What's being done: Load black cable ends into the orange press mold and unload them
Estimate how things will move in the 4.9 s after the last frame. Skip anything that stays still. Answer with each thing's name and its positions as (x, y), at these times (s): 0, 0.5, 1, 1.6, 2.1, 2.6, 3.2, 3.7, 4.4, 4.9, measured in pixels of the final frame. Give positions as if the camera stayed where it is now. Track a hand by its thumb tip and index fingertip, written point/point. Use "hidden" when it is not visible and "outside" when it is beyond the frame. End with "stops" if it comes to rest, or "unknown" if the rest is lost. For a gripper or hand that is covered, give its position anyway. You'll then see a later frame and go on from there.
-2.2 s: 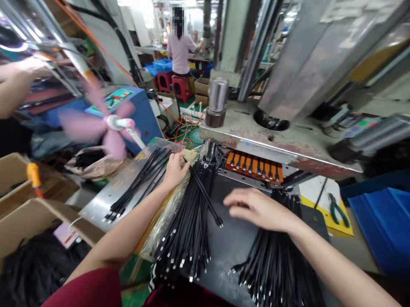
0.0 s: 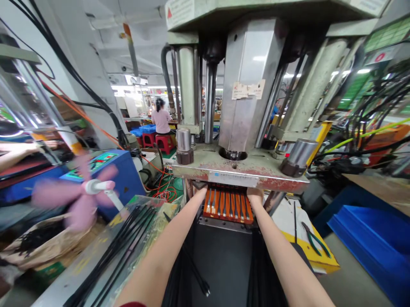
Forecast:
bunch of black cables: (227, 205) (226, 204) (232, 219) (257, 264) (231, 263) (113, 212) (119, 240) hidden hidden hidden
pair of black cables: (194, 269) (194, 269) (194, 269) (194, 269) (194, 269) (181, 247) (206, 203) (209, 204) (211, 200) (206, 204)
right hand: (244, 183)/(247, 182) (235, 184)/(237, 188) (239, 196)/(239, 194) (283, 253)/(278, 258) outside (193, 263)/(192, 262) (211, 196)/(212, 197) (211, 191)/(212, 194) (219, 187)/(220, 187) (248, 212)/(251, 215)

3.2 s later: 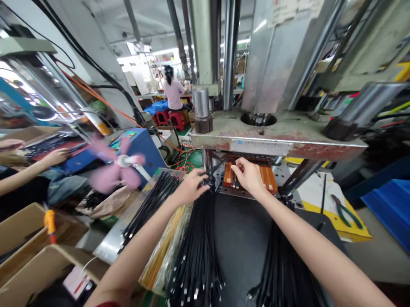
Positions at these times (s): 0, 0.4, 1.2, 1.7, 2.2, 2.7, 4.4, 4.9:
black cable: hidden hidden hidden hidden (211, 221) (230, 236) (240, 176) (240, 174)
black cable: hidden hidden hidden hidden (295, 243) (277, 217) (246, 177) (245, 174)
left hand: (206, 186)/(206, 178) (229, 185)/(234, 179) (239, 176)/(239, 168) (229, 162)/(231, 160) (213, 191)/(208, 192) (254, 194)/(258, 198) (245, 162)/(245, 160) (204, 185)/(201, 188)
right hand: (233, 168)/(234, 169) (232, 164)/(233, 167) (240, 159)/(241, 160) (273, 184)/(276, 188) (289, 222)/(295, 230) (282, 218)/(277, 213) (261, 175)/(261, 175) (292, 212)/(294, 215)

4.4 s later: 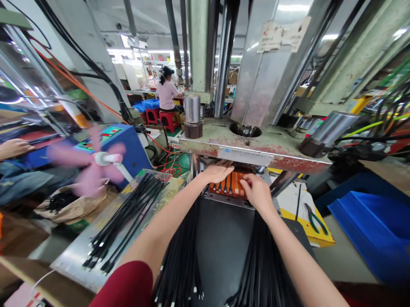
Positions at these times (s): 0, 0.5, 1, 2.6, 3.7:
black cable: hidden (183, 228) (235, 232) hidden hidden
black cable: hidden (274, 246) (257, 236) (250, 221) hidden
left hand: (231, 169)/(231, 167) (190, 189)/(186, 192) (260, 192)/(261, 189) unknown
right hand: (245, 182)/(245, 181) (270, 218)/(273, 221) (252, 203)/(249, 213) (243, 177)/(242, 178) (242, 216)/(243, 223)

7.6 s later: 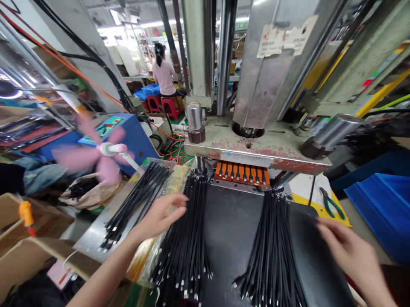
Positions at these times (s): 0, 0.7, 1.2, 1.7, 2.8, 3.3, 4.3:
pair of black cables: hidden hidden hidden (187, 217) (214, 205) (198, 208) (201, 216)
left hand: (177, 213)/(182, 205) (193, 187)/(189, 189) (195, 190)/(191, 186) (191, 179)/(190, 173) (203, 167)/(194, 173) (180, 183)/(173, 184) (182, 183)/(182, 181)

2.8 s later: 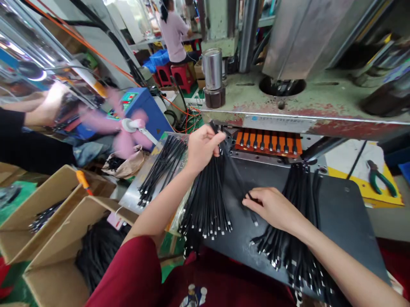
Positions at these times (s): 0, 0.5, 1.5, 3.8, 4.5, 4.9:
bunch of black cables: (266, 142) (266, 142) (266, 142) (258, 155) (291, 189) (198, 170)
pair of black cables: (236, 175) (218, 179) (221, 186) hidden hidden (222, 188)
left hand: (225, 133)/(215, 141) (198, 155)/(192, 155) (201, 154)/(201, 152) unknown
right hand: (243, 199)/(256, 210) (233, 233)/(212, 214) (339, 169)/(332, 168) (276, 133)/(271, 137) (341, 181)/(329, 186) unknown

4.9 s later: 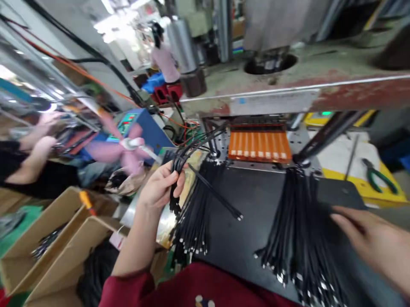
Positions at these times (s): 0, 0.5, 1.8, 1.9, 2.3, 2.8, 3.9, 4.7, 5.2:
bunch of black cables: (177, 171) (157, 186) (155, 190) hidden hidden hidden hidden hidden hidden
pair of black cables: (215, 193) (200, 187) (230, 143) (227, 142) (229, 138) stops
black cable: hidden hidden hidden hidden (208, 196) (212, 193) (239, 142) (247, 149) (246, 141)
black cable: hidden hidden hidden hidden (296, 206) (286, 204) (249, 150) (253, 149) (252, 141)
left hand: (181, 173)/(184, 168) (167, 180)/(156, 177) (247, 127)/(248, 127) unknown

